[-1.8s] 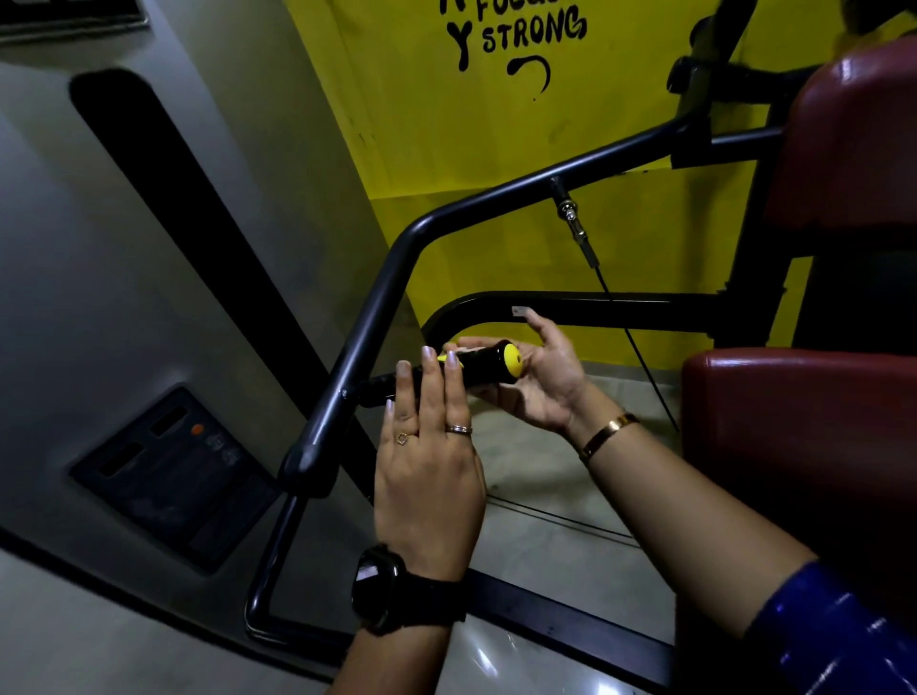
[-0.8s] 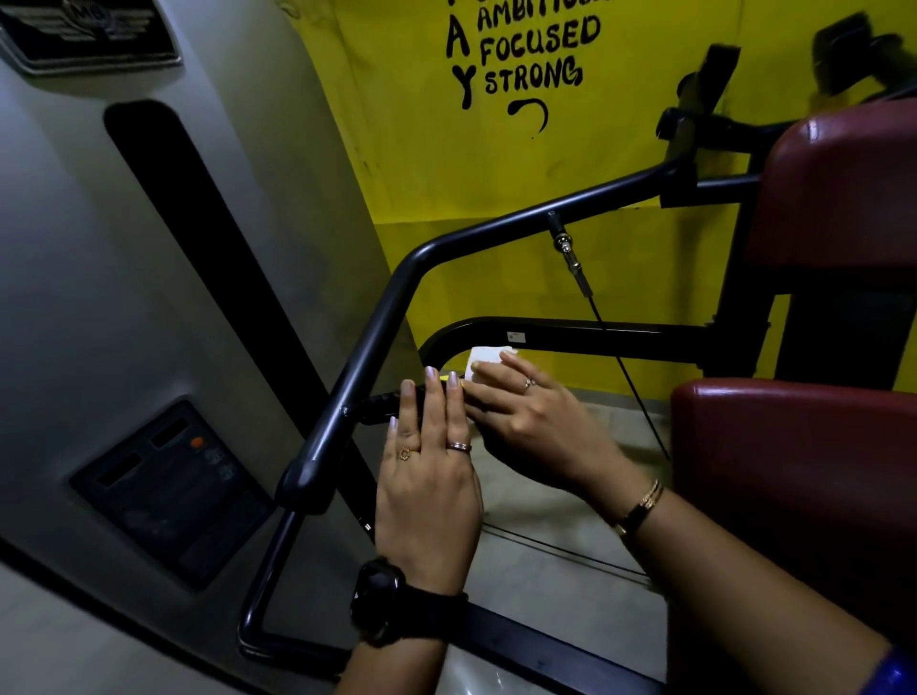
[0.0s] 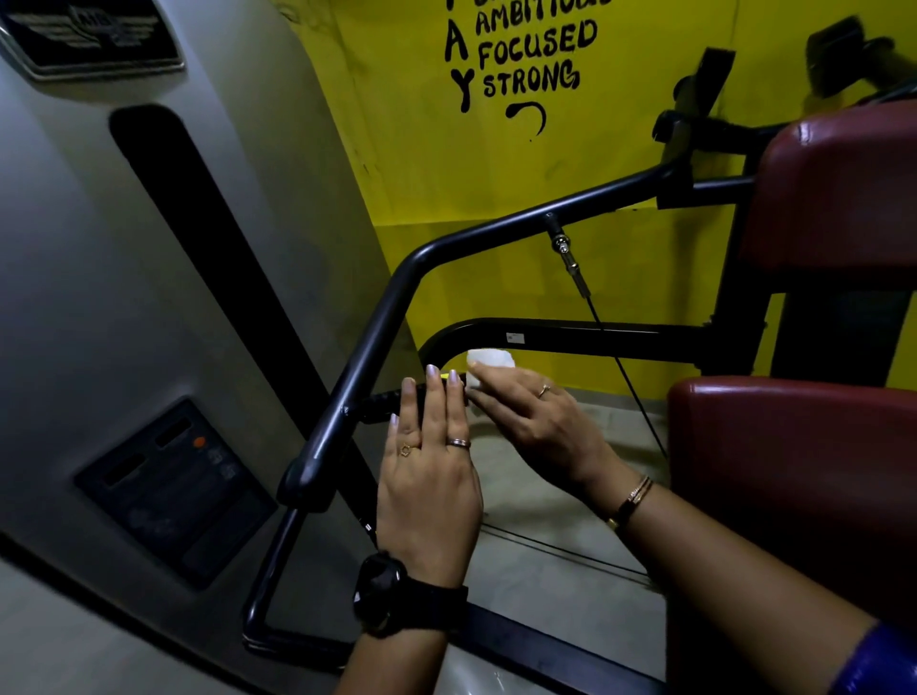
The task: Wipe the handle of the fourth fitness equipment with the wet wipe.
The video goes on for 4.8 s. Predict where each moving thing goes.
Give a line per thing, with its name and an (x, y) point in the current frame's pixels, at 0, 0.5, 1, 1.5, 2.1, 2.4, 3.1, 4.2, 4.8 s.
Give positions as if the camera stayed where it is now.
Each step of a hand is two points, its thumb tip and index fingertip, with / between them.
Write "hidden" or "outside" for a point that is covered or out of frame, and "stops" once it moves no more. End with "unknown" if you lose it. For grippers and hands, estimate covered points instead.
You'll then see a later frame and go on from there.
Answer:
white folded wet wipe: (489, 363) (479, 380) (467, 368) (465, 376) (482, 370) (500, 385) (488, 371) (511, 377) (510, 395)
right hand: (495, 395)/(470, 377) (480, 383)/(486, 356) (478, 396)/(465, 380) (455, 373)/(465, 367) (497, 376)/(495, 361) (513, 402)/(513, 366) (505, 381)/(500, 350) (521, 378)/(511, 365) (540, 397)/(504, 388)

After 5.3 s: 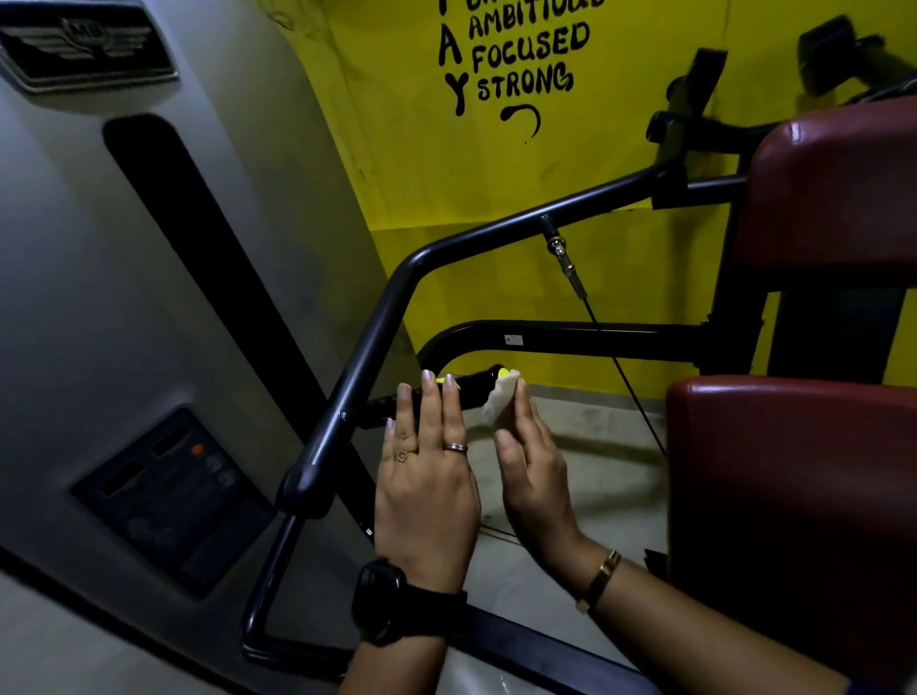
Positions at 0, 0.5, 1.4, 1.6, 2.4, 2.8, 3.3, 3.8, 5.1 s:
white folded wet wipe: (500, 397) (508, 396) (477, 374) (499, 370) (511, 415) (542, 392) (525, 376) (480, 391) (467, 367)
right hand: (499, 428)/(520, 376) (517, 409)/(518, 367) (472, 399)/(477, 349) (481, 403)/(499, 350) (520, 433)/(510, 394) (556, 377)/(547, 377) (517, 377)/(515, 367) (473, 391)/(464, 376) (453, 370)/(452, 384)

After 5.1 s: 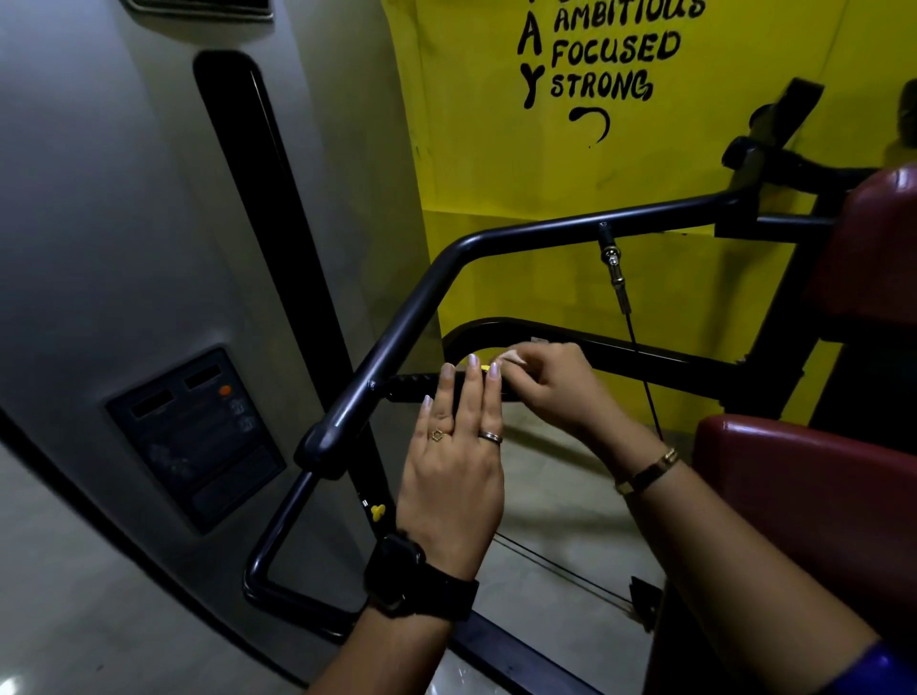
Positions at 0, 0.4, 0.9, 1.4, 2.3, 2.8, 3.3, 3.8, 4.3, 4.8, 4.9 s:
white folded wet wipe: (510, 358) (483, 365) (501, 363) (529, 366) (538, 390) (542, 371) (492, 368) (490, 368) (487, 368) (590, 356) (596, 345)
right hand: (496, 358)/(490, 372) (499, 430)/(471, 381) (493, 424)/(481, 372) (510, 394)/(510, 346) (513, 448)/(560, 369) (570, 363)/(512, 355) (514, 342)/(461, 360) unknown

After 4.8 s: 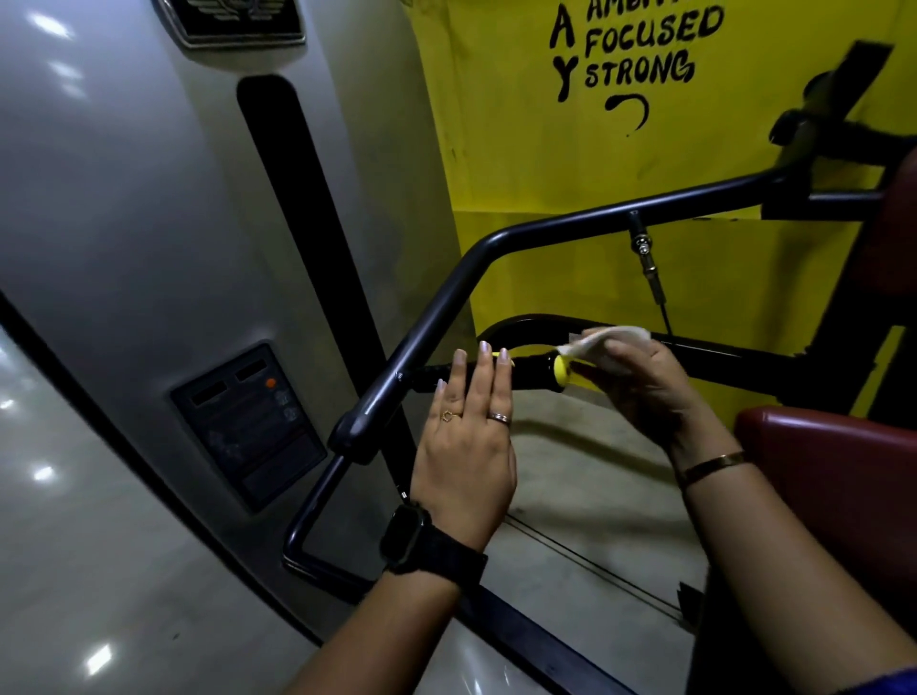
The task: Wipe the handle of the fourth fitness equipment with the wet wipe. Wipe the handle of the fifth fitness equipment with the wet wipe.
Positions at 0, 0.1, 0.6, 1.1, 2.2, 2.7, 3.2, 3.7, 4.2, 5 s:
white folded wet wipe: (605, 342) (612, 332) (495, 351) (328, 396) outside outside outside outside outside outside
left hand: (491, 425)/(494, 356) (490, 430)/(494, 358) (440, 346)/(480, 346) (300, 382)/(326, 381) outside outside outside outside outside outside
right hand: (593, 344)/(578, 340) (603, 326)/(589, 331) (489, 341)/(486, 336) (325, 382)/(321, 383) outside outside outside outside outside outside

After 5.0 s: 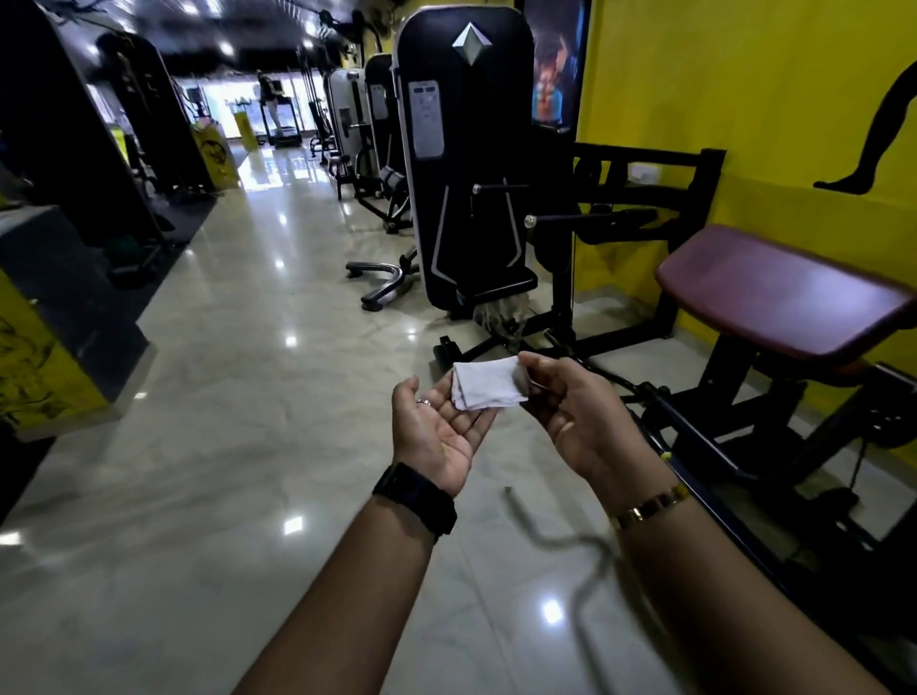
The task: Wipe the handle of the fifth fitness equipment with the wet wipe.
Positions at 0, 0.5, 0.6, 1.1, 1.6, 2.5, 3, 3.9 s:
white folded wet wipe: (489, 383) (497, 293) (502, 284) (579, 275) (650, 293) (654, 425) (630, 408) (638, 420)
left hand: (423, 376)/(468, 371) (477, 290)/(484, 286) (485, 278)/(493, 272) (563, 278)/(574, 266) (634, 295)/(643, 286) (629, 394)/(647, 393) (604, 409)/(638, 404) (606, 407)/(639, 403)
right hand: (536, 366)/(516, 358) (530, 287)/(518, 280) (535, 281)/(523, 272) (605, 275)/(596, 267) (668, 290)/(671, 284) (650, 424)/(660, 426) (621, 411)/(630, 413) (628, 420)/(654, 420)

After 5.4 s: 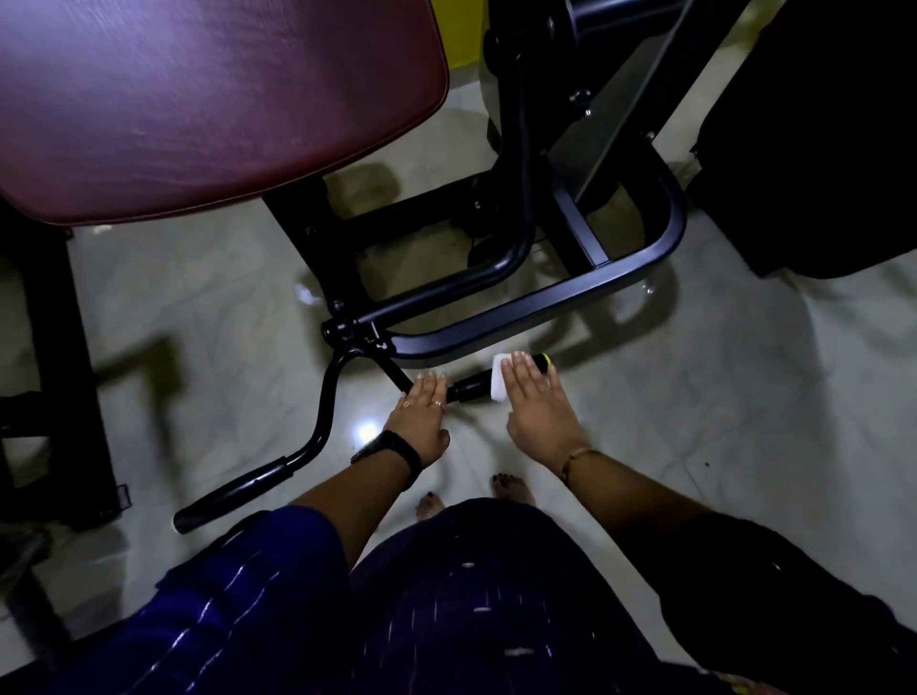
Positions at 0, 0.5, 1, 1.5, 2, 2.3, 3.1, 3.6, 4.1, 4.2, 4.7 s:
white folded wet wipe: (503, 377) (516, 371) (532, 353) (534, 356) (489, 378) (487, 384) (471, 391) (465, 395) (477, 389) (467, 390) (485, 388)
left hand: (444, 424)/(437, 368) (445, 423)/(437, 367) (449, 427)/(434, 373) (446, 428)/(433, 374) (443, 429)/(431, 374) (443, 430)/(430, 374) (445, 432)/(431, 379) (435, 426)/(441, 379) (462, 427)/(435, 381) (467, 422)/(435, 382) (471, 419)/(436, 379)
right hand: (516, 415)/(509, 358) (527, 428)/(516, 371) (556, 396)/(534, 369) (563, 387)/(534, 368) (539, 422)/(486, 392) (485, 394)/(473, 358) (483, 397)/(471, 387) (468, 396)/(462, 387) (485, 394)/(479, 385) (470, 397)/(466, 384) (492, 395)/(487, 383)

